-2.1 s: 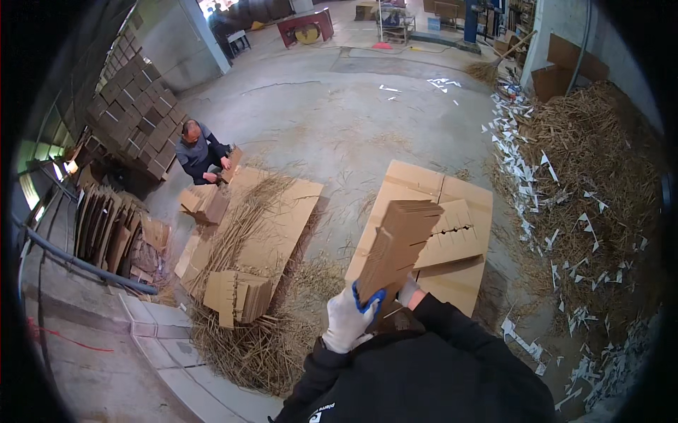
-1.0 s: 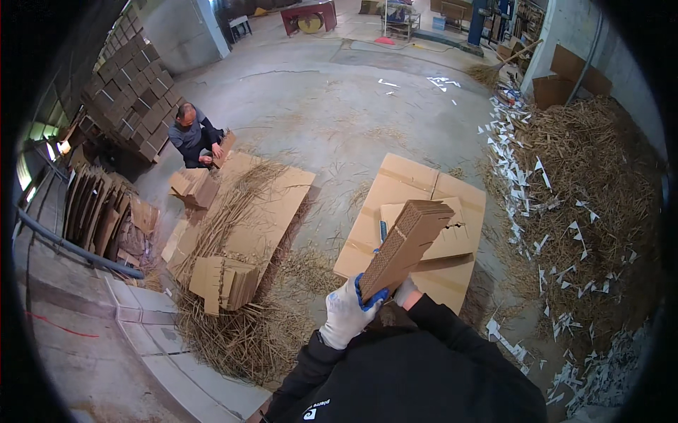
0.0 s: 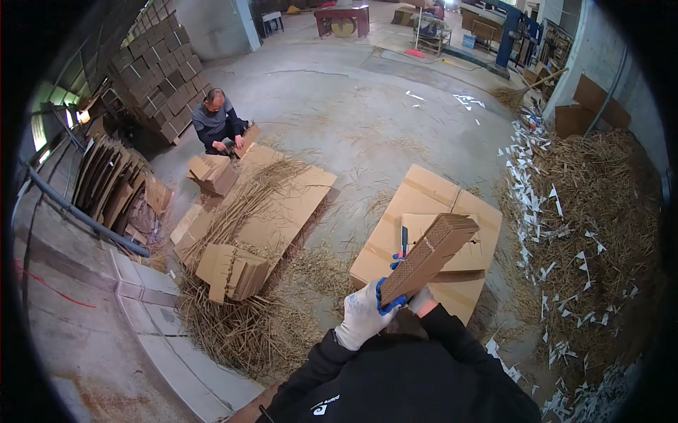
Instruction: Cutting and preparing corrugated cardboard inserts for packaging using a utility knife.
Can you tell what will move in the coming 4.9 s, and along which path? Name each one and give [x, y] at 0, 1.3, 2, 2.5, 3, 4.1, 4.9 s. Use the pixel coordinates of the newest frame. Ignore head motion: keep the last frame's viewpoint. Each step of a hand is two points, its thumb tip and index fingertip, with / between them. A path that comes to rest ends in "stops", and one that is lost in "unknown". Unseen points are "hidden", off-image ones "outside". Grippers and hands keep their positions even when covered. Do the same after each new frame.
stack of slotted cardboard inserts: [423, 261] [381, 268] [376, 303] [382, 306] [383, 303] [387, 298] [388, 297]
red and black utility knife: [404, 252] hidden [403, 288] [397, 298] stops
left hand: [404, 303]/[384, 279] [373, 302]/[357, 294] [373, 308]/[371, 309] [376, 309]/[372, 310] [378, 308]/[373, 311] [382, 305]/[378, 308] [384, 305]/[379, 310]
right hand: [413, 260]/[400, 257] [384, 263]/[379, 262] [407, 290]/[396, 283] [405, 301]/[393, 297] [397, 298]/[392, 297] [398, 296]/[399, 295] [399, 301]/[400, 299]

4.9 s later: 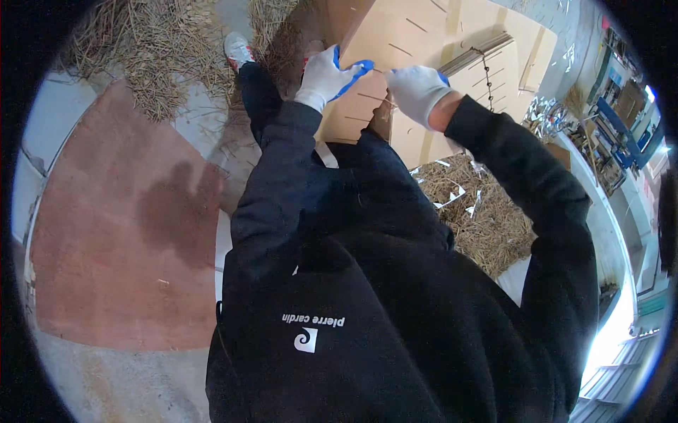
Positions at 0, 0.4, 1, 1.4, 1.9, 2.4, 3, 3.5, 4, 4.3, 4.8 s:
stack of slotted cardboard inserts: [379, 59] [381, 59] [381, 61] [381, 59] [378, 59] [379, 60] [381, 60] [378, 62] [272, 13] hidden hidden
red and black utility knife: [390, 73] [389, 73] [388, 74] [388, 74] [397, 83] [389, 77] [392, 77] [389, 79] [409, 73] [497, 18] hidden
left hand: [367, 66]/[341, 56] [370, 65]/[344, 56] [373, 67]/[346, 55] [373, 67]/[345, 55] [372, 64]/[342, 54] [372, 67]/[343, 55] [375, 66]/[346, 55] [374, 65]/[343, 54] [261, 26]/[249, 21] unknown
right hand: [399, 90]/[400, 86] [391, 87]/[392, 84] [393, 90]/[394, 89] [398, 90]/[398, 91] [410, 98]/[410, 97] [400, 91]/[402, 92] [403, 92]/[407, 91] [399, 90]/[398, 88] [412, 78]/[413, 75] outside unknown

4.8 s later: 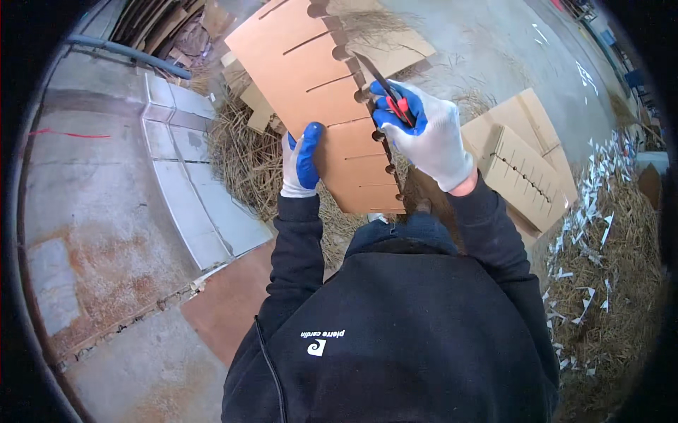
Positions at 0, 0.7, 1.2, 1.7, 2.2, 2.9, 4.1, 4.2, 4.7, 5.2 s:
stack of slotted cardboard inserts: [326, 111] [270, 124] [222, 177] [249, 164] [340, 118] [333, 121] [321, 104] [320, 93] [378, 72] [408, 67]
red and black utility knife: [394, 103] [448, 78] [408, 118] [445, 151] [465, 45] [428, 44] [453, 77] [461, 77] [464, 64] [481, 67]
left hand: [313, 124]/[313, 111] [251, 140]/[263, 121] [249, 149]/[276, 128] [286, 147]/[319, 132] [349, 112]/[380, 104] [339, 119]/[362, 117] [306, 126]/[316, 110] [311, 124]/[301, 110] [374, 110]/[348, 90] [405, 110]/[373, 99]
right hand: [381, 118]/[384, 83] [425, 77]/[423, 51] [393, 121]/[384, 104] [435, 150]/[426, 140] [443, 76]/outside [414, 79]/[405, 38] [441, 92]/[431, 46] [470, 91]/[459, 58] [483, 77]/[485, 61] [484, 70]/[487, 65]

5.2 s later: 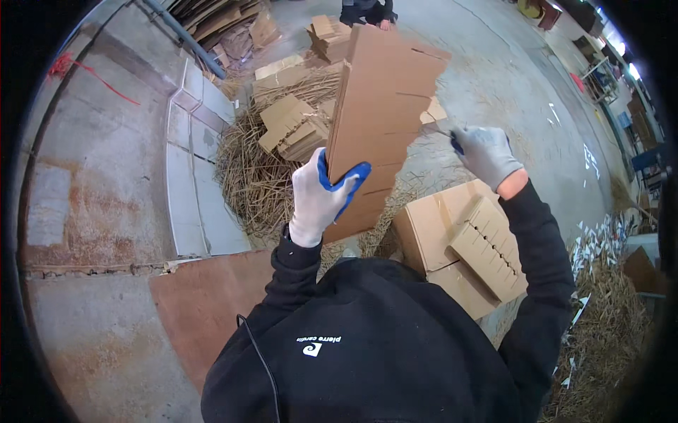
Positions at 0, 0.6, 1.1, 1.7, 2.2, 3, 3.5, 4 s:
stack of slotted cardboard inserts: [376, 132] [354, 169] [341, 167] [327, 86] [346, 134] [364, 123] [399, 170] [468, 193]
red and black utility knife: [456, 139] [410, 134] [487, 57] [426, 179] [415, 146] [453, 209] [448, 253] [463, 251]
left hand: [364, 166]/[342, 153] [368, 177]/[355, 157] [341, 184]/[329, 164] [325, 123]/[302, 109] [340, 156]/[323, 140] [342, 108]/[345, 103] [387, 185]/[386, 169] [453, 201]/[445, 187]
right hand: [457, 141]/[461, 138] [418, 151]/[402, 119] [464, 76]/[454, 51] [418, 160]/[414, 154] [418, 156]/[419, 133] [467, 188]/[444, 184] [456, 233]/[449, 231] [471, 239]/[480, 228]

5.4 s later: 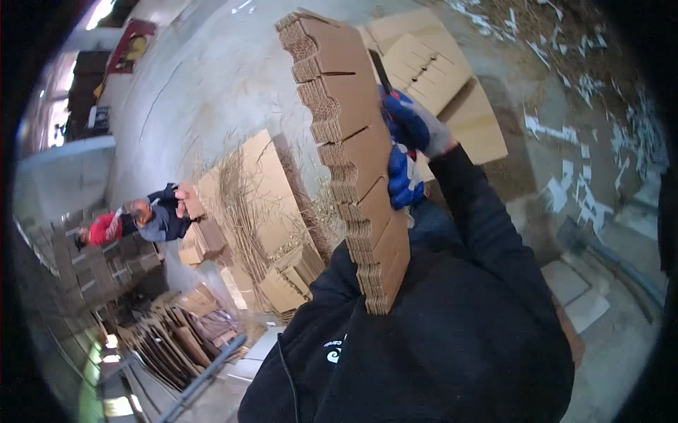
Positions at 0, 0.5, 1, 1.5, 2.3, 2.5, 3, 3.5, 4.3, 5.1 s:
stack of slotted cardboard inserts: [355, 148] [442, 121] [444, 111] [360, 103] [309, 141] [285, 144] [289, 141] [313, 131] [273, 135] [281, 143]
red and black utility knife: [390, 97] [497, 120] [496, 123] [415, 111] [368, 127] [343, 132] [337, 139] [375, 111] [309, 122] [298, 138]
left hand: [361, 167]/[386, 155] [359, 159]/[391, 156] [350, 157]/[336, 145] [366, 136]/[351, 136] [253, 191]/[242, 182] [298, 174]/[285, 179] [308, 174]/[300, 170] [261, 177]/[231, 163] [288, 162]/[255, 160] [297, 165]/[269, 167]
right hand: [381, 101]/[367, 96] [487, 96]/[484, 90] [478, 103]/[485, 99] [377, 128]/[400, 92] [330, 127]/[340, 105] [307, 155]/[321, 122] [305, 168]/[318, 130] [333, 116]/[338, 94] [291, 138]/[277, 98] [276, 147]/[262, 114]

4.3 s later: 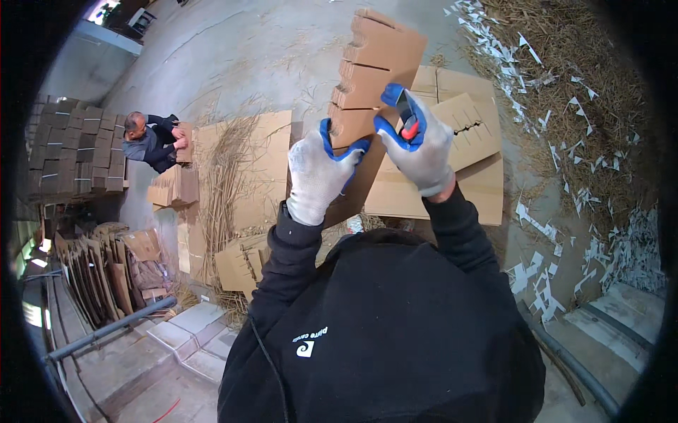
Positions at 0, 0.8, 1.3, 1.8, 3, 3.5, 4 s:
stack of slotted cardboard inserts: [362, 114] [358, 125] [340, 126] [439, 144] [451, 148] stops
red and black utility knife: [409, 123] [401, 130] [445, 208] [470, 188] [471, 167] [468, 166] [472, 161]
left hand: [364, 144]/[331, 126] [362, 151]/[332, 140] [338, 132]/[330, 121] [430, 124]/[428, 122] [443, 166]/[430, 149] [438, 169]/[427, 152] [445, 168]/[429, 147]
right hand: [383, 126]/[398, 90] [375, 126]/[385, 93] [442, 212]/[442, 194] [452, 179]/[452, 167] [460, 164]/[474, 135] [461, 160]/[469, 134] [450, 151]/[465, 136]

